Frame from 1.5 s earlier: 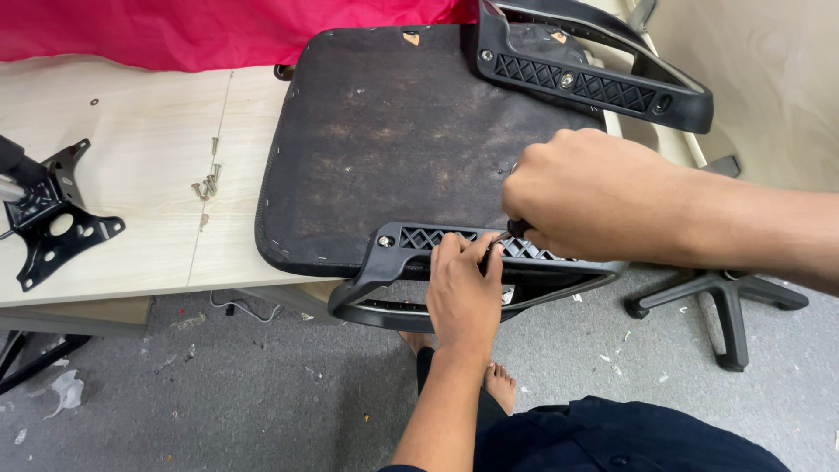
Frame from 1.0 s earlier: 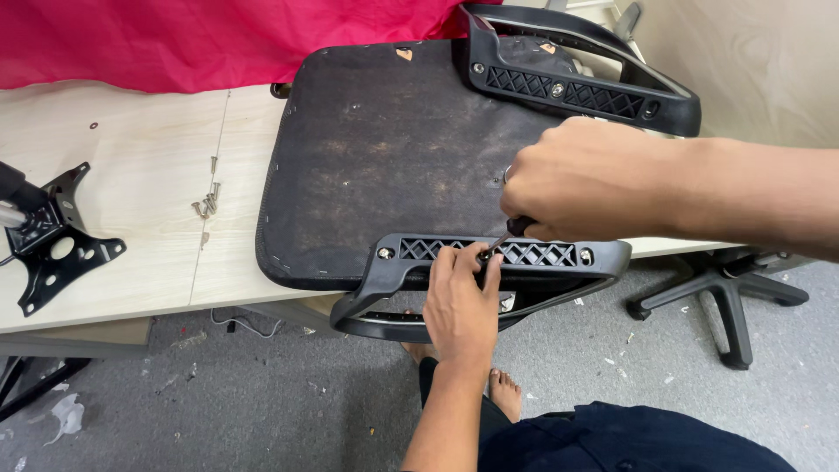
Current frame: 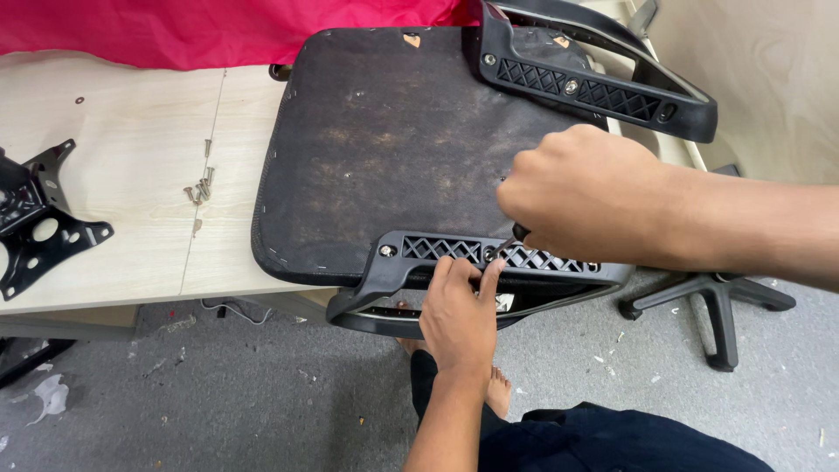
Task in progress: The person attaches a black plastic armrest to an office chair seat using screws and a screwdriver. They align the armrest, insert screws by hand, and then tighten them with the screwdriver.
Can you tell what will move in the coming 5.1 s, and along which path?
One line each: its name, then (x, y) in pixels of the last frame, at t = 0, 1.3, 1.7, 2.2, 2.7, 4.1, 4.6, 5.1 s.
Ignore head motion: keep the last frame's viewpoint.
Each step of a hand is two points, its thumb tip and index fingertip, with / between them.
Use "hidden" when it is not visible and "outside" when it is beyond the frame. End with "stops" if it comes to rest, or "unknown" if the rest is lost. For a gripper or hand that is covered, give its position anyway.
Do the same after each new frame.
black-handled screwdriver: (519, 232) (525, 226) (539, 224) (502, 218) (452, 223) (433, 233) (436, 237) (428, 196)
left hand: (501, 265)/(476, 293) (491, 256)/(495, 292) (491, 258)/(492, 302) (412, 254)/(408, 267) (406, 252)/(398, 245) (409, 259)/(403, 253) (408, 257)/(401, 254) (411, 255)/(404, 261)
right hand: (532, 244)/(550, 212) (549, 228)/(548, 213) (556, 236)/(560, 217) (506, 236)/(510, 209) (454, 241)/(459, 216) (433, 239)/(472, 236) (442, 235)/(492, 250) (413, 212)/(422, 170)

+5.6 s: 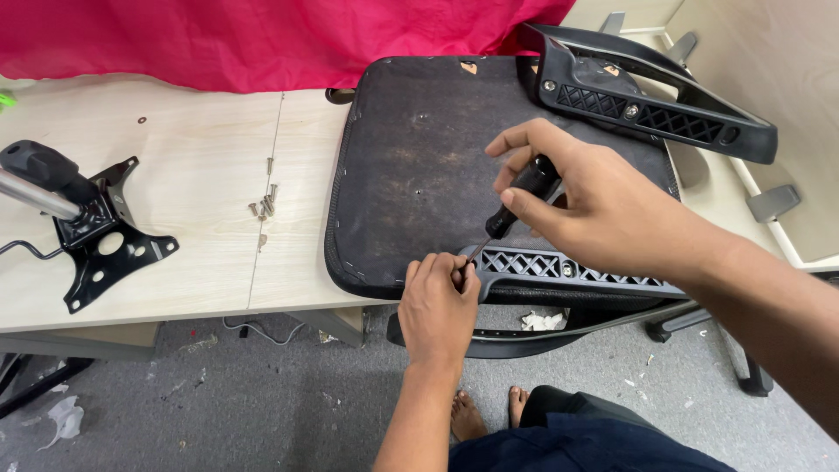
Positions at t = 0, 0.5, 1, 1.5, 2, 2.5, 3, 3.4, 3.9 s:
black-handled screwdriver: (514, 205) (510, 201) (492, 203) (480, 204) (492, 204) stops
left hand: (469, 268)/(462, 268) (474, 270)/(471, 263) (480, 260)/(471, 261) (480, 270)/(458, 242) (506, 293)/(461, 243) stops
right hand: (506, 200)/(493, 154) (497, 190)/(496, 169) (501, 195)/(465, 143) (470, 189)/(449, 146) (486, 181)/(469, 137) (509, 180)/(496, 132) (513, 187)/(491, 133) (508, 190)/(485, 127) (502, 190)/(479, 139)

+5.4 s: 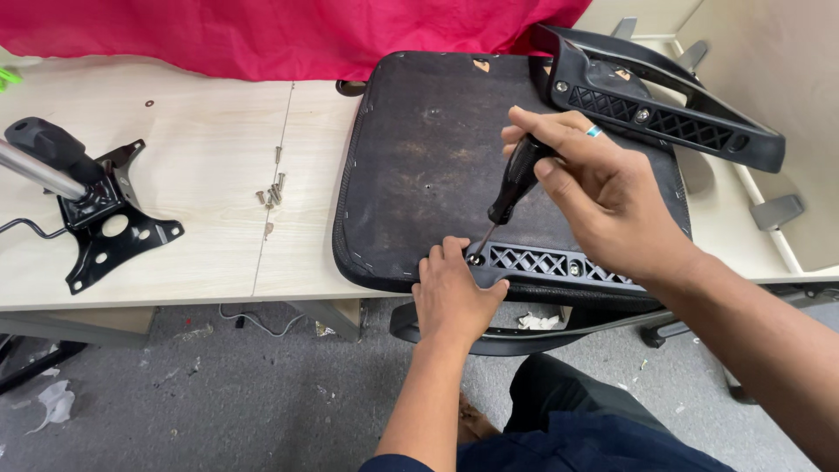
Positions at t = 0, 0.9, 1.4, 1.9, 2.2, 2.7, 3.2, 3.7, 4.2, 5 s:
black-handled screwdriver: (513, 189) (523, 204) (517, 203) (512, 206) (518, 206) (519, 212) (517, 209) (515, 207) (504, 207) (506, 206)
left hand: (506, 287)/(464, 245) (506, 287)/(464, 244) (504, 286)/(463, 244) (508, 290)/(461, 245) (509, 292)/(461, 243) (512, 295)/(463, 248) (513, 299)/(463, 251) (487, 267)/(475, 260) stops
right hand: (540, 173)/(514, 122) (548, 185)/(526, 133) (537, 196)/(516, 139) (542, 196)/(512, 148) (528, 196)/(509, 145) (525, 209)/(507, 157) (522, 205)/(502, 156) (529, 195)/(508, 146) (531, 195)/(497, 155) (515, 195)/(492, 149)

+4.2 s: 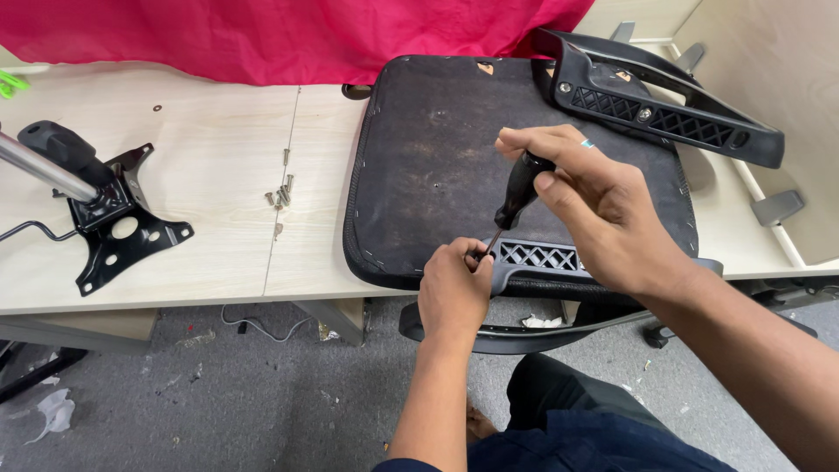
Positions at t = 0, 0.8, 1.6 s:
right hand: (541, 185)/(508, 147) (526, 185)/(503, 142) (526, 194)/(506, 149)

